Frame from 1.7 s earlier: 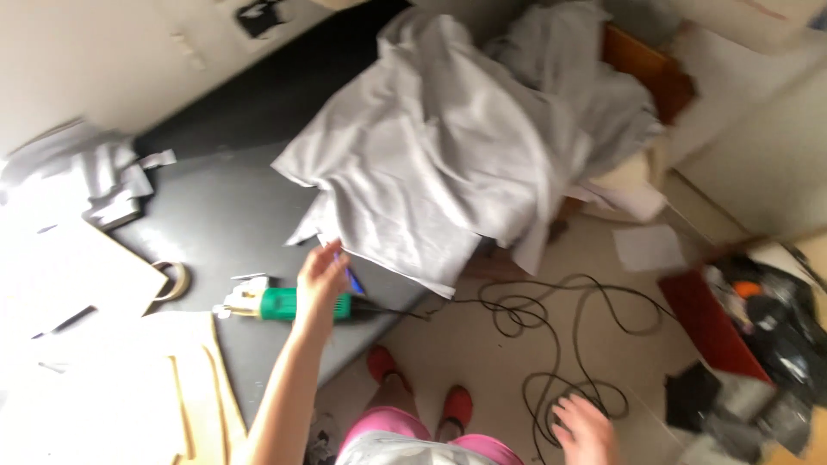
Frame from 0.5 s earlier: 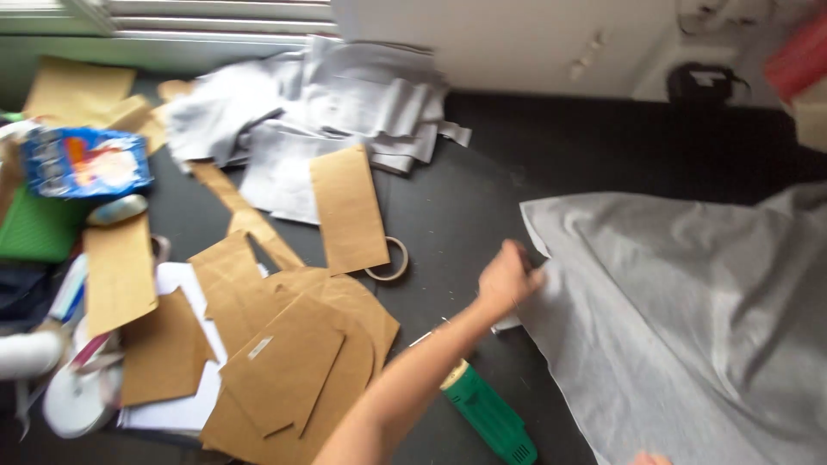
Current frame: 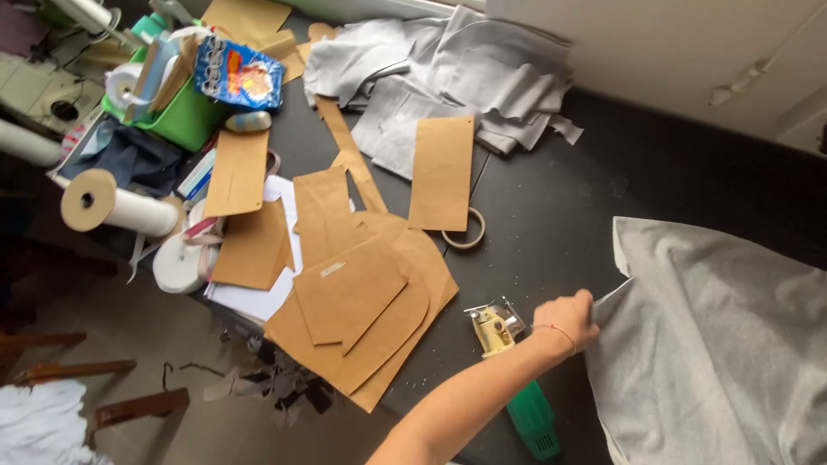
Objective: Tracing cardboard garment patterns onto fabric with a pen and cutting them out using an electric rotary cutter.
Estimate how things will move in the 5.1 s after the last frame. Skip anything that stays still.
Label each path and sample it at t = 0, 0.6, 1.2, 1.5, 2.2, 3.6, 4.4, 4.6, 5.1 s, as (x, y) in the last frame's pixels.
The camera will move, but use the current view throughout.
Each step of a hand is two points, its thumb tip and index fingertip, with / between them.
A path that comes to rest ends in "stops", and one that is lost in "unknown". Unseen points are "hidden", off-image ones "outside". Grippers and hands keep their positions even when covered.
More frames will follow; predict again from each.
large gray fabric: (717, 349) (760, 434) (760, 434) (760, 434) (760, 434) (760, 434) outside outside outside
blue and white pen: (612, 292) (609, 451) outside outside (625, 455) outside outside outside outside
cardboard sleeve pattern with curved end: (368, 349) (355, 345) (336, 322) (337, 338) (625, 363) (638, 272) stops
rounded cardboard hood pattern: (401, 297) (401, 297) (387, 247) (377, 244) (425, 263) stops
cardboard pocket pattern with white label: (346, 291) (346, 291) (324, 273) (329, 275) (344, 251) stops
left hand: (595, 327)/(583, 312) (436, 327)/(434, 295) (424, 301)/(397, 262) (398, 288)/(399, 269) outside (600, 292)/(588, 265) (646, 117)/(633, 115) (635, 135)/(638, 113) (560, 323)/(546, 316)

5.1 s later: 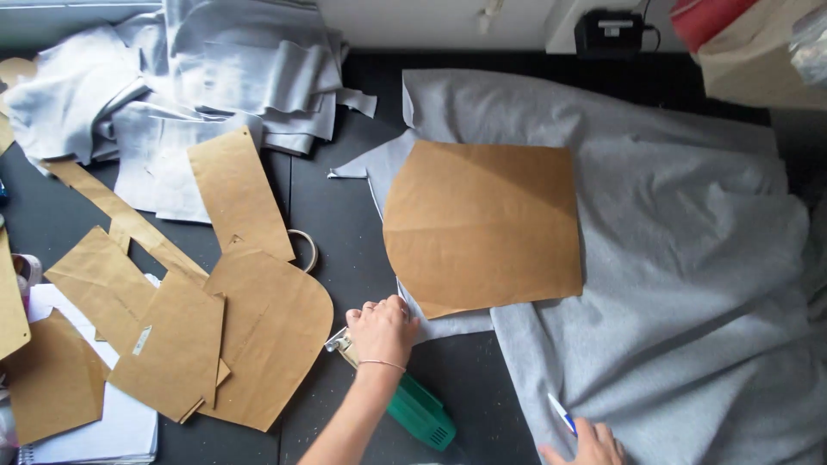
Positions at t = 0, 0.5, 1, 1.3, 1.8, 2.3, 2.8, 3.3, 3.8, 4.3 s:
large gray fabric: (633, 245) (622, 257) (630, 237) (630, 237) (627, 202) (629, 204) (595, 170) stops
blue and white pen: (563, 415) (593, 443) (626, 359) (713, 190) (691, 118) (682, 103) (600, 238) (583, 224) (579, 233) (568, 252)
cardboard sleeve pattern with curved end: (485, 226) (485, 226) (485, 226) (485, 226) (485, 226) (485, 226) (482, 221) (473, 224) (476, 232) (457, 229)
left hand: (416, 320)/(400, 320) (365, 323)/(359, 323) (378, 299)/(382, 281) (417, 165)/(413, 144) (425, 99)/(411, 91) (413, 100)/(415, 61) (470, 285)/(440, 221) (470, 308)/(440, 247) (513, 365)/(514, 330) (468, 313)/(469, 279)
right hand: (541, 449)/(574, 426) (588, 461)/(591, 452) (621, 366)/(610, 366) (728, 208)/(717, 187) (702, 117)/(717, 91) (703, 122)/(699, 120) (586, 238)/(578, 232) (567, 233)/(566, 216) (562, 240)/(561, 223) (573, 237)/(543, 226)

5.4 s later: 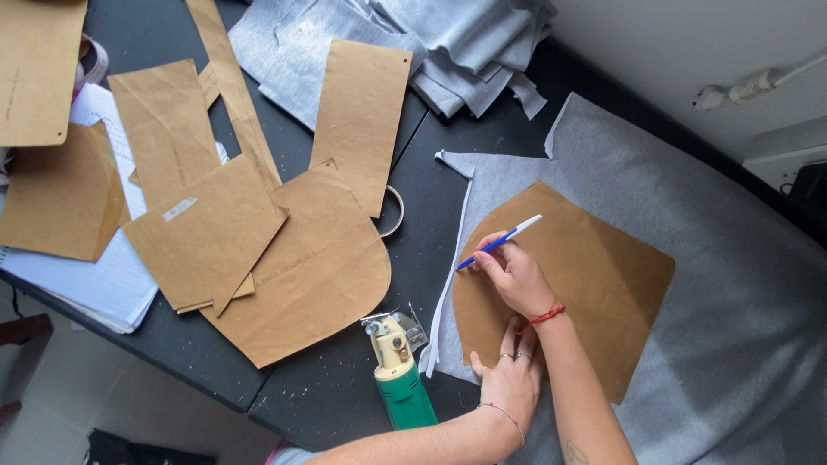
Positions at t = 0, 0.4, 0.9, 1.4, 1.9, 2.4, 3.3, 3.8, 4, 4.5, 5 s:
blue and white pen: (499, 242) (531, 205) (589, 202) (664, 272) (661, 307) (606, 457) (605, 390) (649, 462) outside stops
green electric rotary cutter: (401, 381) (401, 381) (401, 381) (401, 381) (401, 381) (401, 381) (401, 381) (401, 381) (401, 381) (397, 419) hidden
cardboard sleeve pattern with curved end: (575, 284) (575, 284) (575, 284) (575, 284) (575, 284) (575, 284) (575, 284) (562, 302) (584, 299) (377, 167) (350, 165)
left hand: (523, 373)/(546, 338) (519, 359)/(554, 317) (540, 303)/(541, 304) (576, 301)/(580, 245) (633, 370)/(672, 310) (633, 379)/(666, 311) (470, 370)/(519, 318) (493, 376)/(536, 376) (458, 374)/(530, 364) (280, 265)/(267, 222) (418, 363)/(433, 362)
right hand: (479, 253)/(477, 255) (512, 207)/(513, 207) (581, 190)/(582, 191) (674, 256)/(679, 255) (712, 300)/(713, 292) (664, 458)/(663, 448) (613, 409)/(611, 406) outside outside/(462, 453) (389, 446)/(422, 403) unknown

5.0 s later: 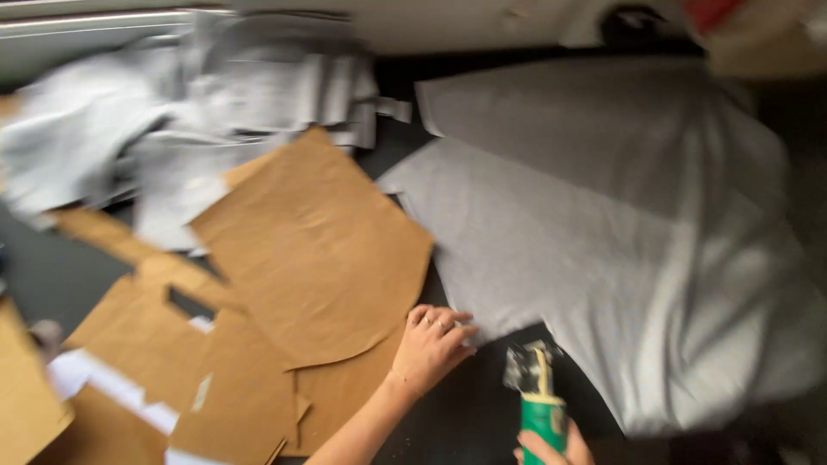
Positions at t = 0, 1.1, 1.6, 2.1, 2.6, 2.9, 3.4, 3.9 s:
large gray fabric: (607, 226) (588, 210) (582, 197) (580, 191) (596, 189) (632, 189) (666, 160) (666, 160)
green electric rotary cutter: hidden (503, 371) (534, 339) (573, 318) (616, 297) (663, 334) (683, 305) (660, 239)
left hand: (465, 341)/(474, 331) (475, 308)/(483, 316) (471, 304)/(479, 313) (475, 305)/(479, 313) (477, 308)/(485, 318) (533, 311)/(516, 313) (627, 276)/(628, 257) (633, 272)/(630, 257)

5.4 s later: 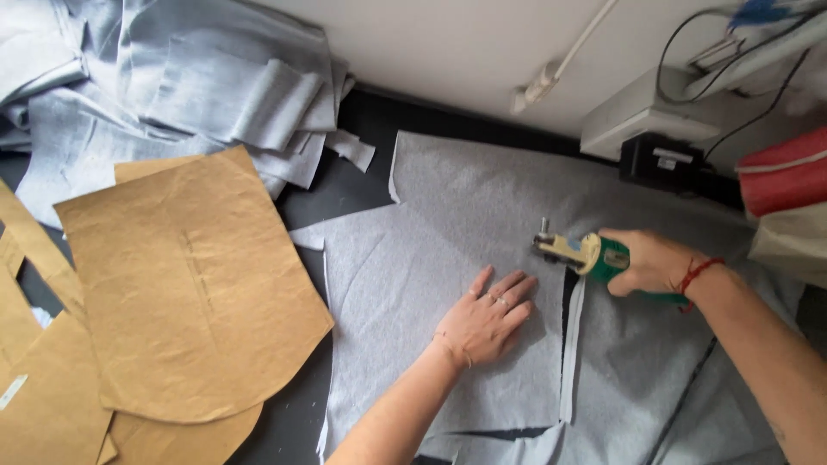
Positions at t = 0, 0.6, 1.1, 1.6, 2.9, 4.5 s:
large gray fabric: (633, 329) (633, 329) (633, 329) (633, 329) (643, 317) (652, 380)
green electric rotary cutter: (605, 258) (511, 239) (413, 220) (396, 329) outside (298, 340)
gray fabric offcut strip: hidden hidden hidden hidden (292, 352) (206, 391)
left hand: (521, 336)/(526, 311) (514, 336)/(527, 308) (513, 337)/(518, 310) (395, 420)/(399, 367) outside outside
right hand: (615, 294)/(599, 270) (527, 270)/(504, 232) (429, 253)/(429, 231) (378, 358)/(382, 298) outside (268, 311)/(285, 335)

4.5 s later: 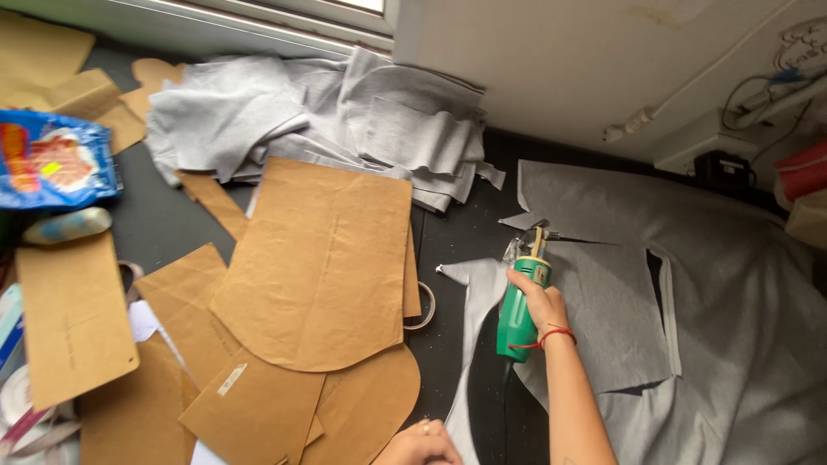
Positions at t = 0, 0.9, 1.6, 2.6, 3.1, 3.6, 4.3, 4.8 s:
green electric rotary cutter: (522, 297) (603, 416) outside outside outside outside outside hidden
cardboard sleeve pattern with curved end: (320, 262) (320, 262) (320, 262) (670, 432) outside hidden hidden hidden
rectangular cardboard pattern: (411, 278) (411, 278) (411, 278) (411, 278) (411, 278) (411, 278) (411, 278) (448, 290)
gray fabric sleeve piece: (601, 316) (601, 316) (519, 342) (492, 312) (492, 312) (492, 312) (527, 326) (590, 298)
small gray fabric panel: (320, 194) (320, 194) (320, 194) (320, 194) (320, 194) (320, 194) (320, 194) (407, 215)
left hand: (460, 463)/outside (458, 436)/(452, 409) (533, 332)/(523, 302) outside outside outside (324, 252)/(305, 232) (440, 255)/(423, 254)
right hand: (510, 273)/(514, 294) (594, 399)/(614, 385) outside outside outside outside (541, 396)/(540, 406) (633, 324)/(614, 299)

